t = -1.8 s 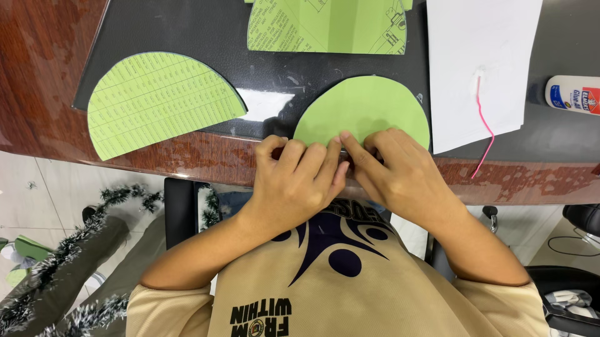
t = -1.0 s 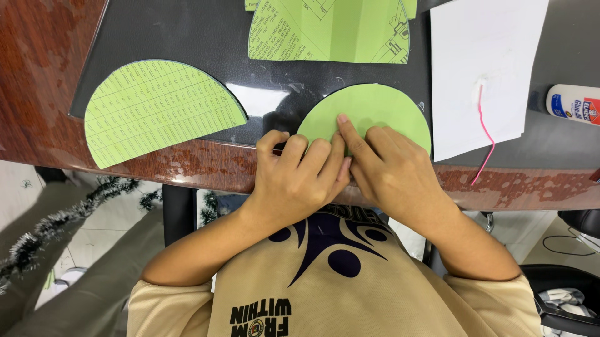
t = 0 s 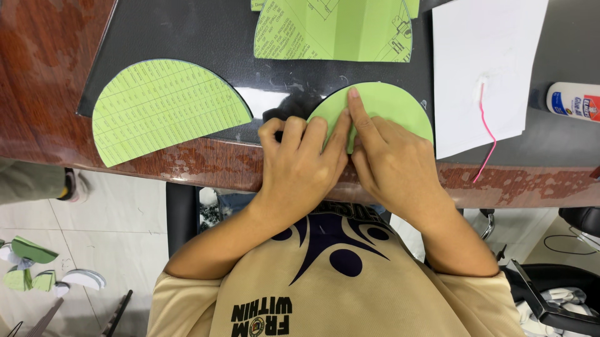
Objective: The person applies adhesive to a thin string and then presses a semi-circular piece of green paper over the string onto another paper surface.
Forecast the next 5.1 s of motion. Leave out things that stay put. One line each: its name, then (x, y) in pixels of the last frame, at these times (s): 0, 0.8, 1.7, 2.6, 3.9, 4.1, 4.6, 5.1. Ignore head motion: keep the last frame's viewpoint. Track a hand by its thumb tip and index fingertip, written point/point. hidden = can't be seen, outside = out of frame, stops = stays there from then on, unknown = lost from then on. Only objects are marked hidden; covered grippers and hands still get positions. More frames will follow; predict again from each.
plain green paper semicircle: (372, 118) (369, 114) (368, 115) (369, 114) (375, 136) (358, 143) stops
left hand: (342, 143)/(345, 111) (327, 169)/(321, 142) (329, 155)/(321, 128) (329, 144)/(322, 112) (317, 166)/(329, 152) (310, 178)/(315, 162) (331, 180)/(344, 155) (334, 160)/(348, 121)
right hand: (358, 144)/(354, 87) (346, 165)/(324, 134) (345, 152)/(323, 113) (342, 146)/(329, 98) (369, 163)/(381, 145) (362, 166)/(368, 152) (355, 181)/(357, 163) (355, 156)/(361, 122)

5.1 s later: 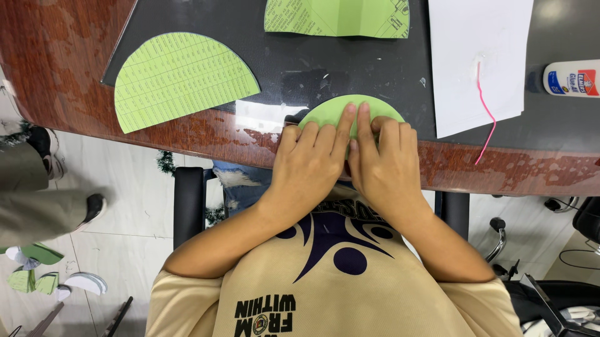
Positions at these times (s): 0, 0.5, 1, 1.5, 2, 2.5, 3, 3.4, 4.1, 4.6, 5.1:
left hand: (336, 144)/(350, 104) (337, 144)/(333, 104) (317, 158)/(321, 131) (308, 176)/(299, 151) (306, 174)/(293, 153) (352, 172)/(354, 146) (362, 165)/(362, 126) (364, 161)/(361, 129) (349, 187)/(351, 160) (338, 185)/(338, 161) (314, 183)/(326, 164)
right hand: (356, 141)/(363, 107) (369, 142)/(379, 106) (374, 166)/(374, 136) (392, 172)/(395, 150) (402, 170)/(407, 154) (367, 162)/(369, 144) (377, 158)/(380, 140) (372, 163)/(371, 144) (378, 162)/(376, 146) (377, 162)/(375, 144) (367, 171)/(373, 148)

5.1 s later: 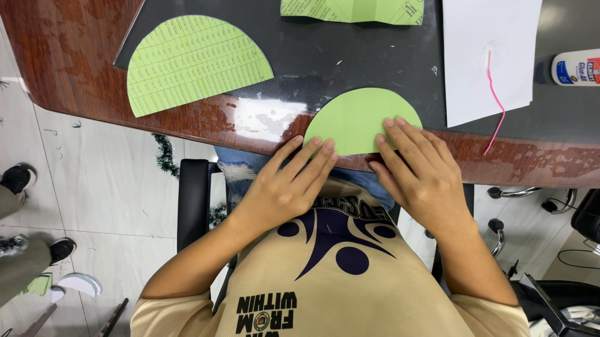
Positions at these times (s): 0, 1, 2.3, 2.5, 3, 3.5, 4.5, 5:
plain green paper semicircle: (362, 124) (358, 128) (361, 127) (361, 128) (328, 138) (288, 120) (320, 141) (320, 141)
green paper semicircle with printed table: (195, 65) (195, 65) (195, 65) (195, 65) (195, 65) (195, 65) (213, 63) (216, 70)
left hand: (320, 174)/(332, 154) (318, 169)/(328, 146) (326, 173)/(334, 153) (318, 171)/(335, 154) (292, 178)/(302, 165) (262, 159)/(266, 150) (244, 121)/(215, 44) (250, 123)/(236, 59)
right hand: (374, 162)/(380, 138) (351, 164)/(359, 134) (376, 157)/(384, 138) (373, 158)/(381, 139) (339, 161)/(341, 146) (309, 150)/(308, 130) (275, 107)/(269, 69) (267, 119)/(252, 68)

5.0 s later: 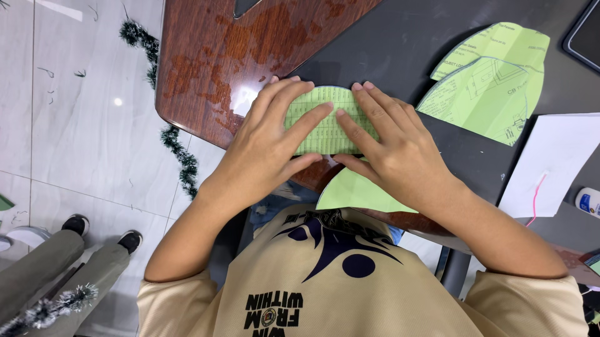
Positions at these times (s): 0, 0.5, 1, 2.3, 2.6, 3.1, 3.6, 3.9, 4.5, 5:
green paper semicircle with printed table: (325, 122) (338, 127) (442, 167) (461, 208) (466, 209) (472, 217) (452, 214) (449, 213) (446, 213) (456, 211)
thin pink string: (535, 201) (535, 201) (535, 201) (535, 201) (535, 201) (557, 214) (548, 215) (559, 217) (550, 215) (559, 218)
left hand: (321, 160)/(331, 105) (325, 164)/(323, 119) (407, 198)/(405, 160) (429, 228)/(445, 198) (435, 235)/(446, 200) (485, 242)/(515, 208) (477, 230)/(489, 200) (476, 227)/(486, 201) (475, 227)/(489, 201) (453, 226)/(462, 204)
right hand: (337, 160)/(340, 113) (343, 163)/(346, 116) (413, 201)/(447, 150) (444, 227)/(458, 204) (449, 228)/(469, 205) (505, 206)/(518, 208) (506, 204)/(515, 211) (509, 208)/(517, 205) (509, 204)/(511, 205) (521, 206)/(521, 207)

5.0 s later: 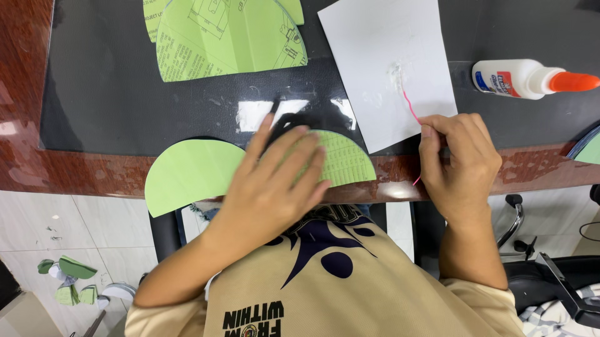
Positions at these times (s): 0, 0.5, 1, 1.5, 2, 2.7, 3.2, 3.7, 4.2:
green paper semicircle with printed table: (319, 162) (320, 156) (323, 156) (324, 154) (324, 150) (329, 151) (329, 146) stops
thin pink string: (418, 121) (434, 111) (428, 112) (425, 112) (421, 113) (361, 155) (360, 149) (358, 150) (358, 157)
left hand: (327, 181)/(318, 151) (324, 207)/(325, 165) (321, 197)/(319, 144) (318, 202)/(317, 176) (338, 198)/(333, 152) (341, 177)/(333, 134) (343, 173)/(328, 125) stops
right hand: (429, 123)/(426, 124) (441, 115)/(438, 118) (434, 117)/(430, 120) (432, 117)/(428, 117) (430, 118)/(427, 122) (371, 167)/(368, 159) (367, 159)/(365, 154) (364, 162)/(363, 156) (364, 168)/(361, 163)

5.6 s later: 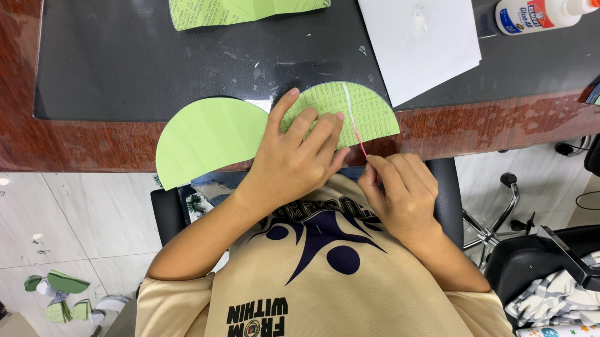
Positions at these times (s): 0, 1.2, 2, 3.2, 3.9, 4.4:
green paper semicircle with printed table: (339, 117) (340, 117) (341, 117) (332, 136) (335, 124) (340, 124)
thin pink string: (363, 150) (366, 154) (390, 148) (415, 83) (370, 153) (364, 160)
left hand: (346, 149)/(337, 117) (344, 147)/(336, 124) (360, 146)/(347, 118) (380, 119)/(381, 78) (338, 155)/(335, 142) (342, 152)/(336, 146)
right hand: (370, 164)/(370, 156) (374, 167)/(374, 161) (398, 161)/(400, 155) (422, 100)/(426, 91) (381, 166)/(382, 158) (374, 174)/(374, 166)

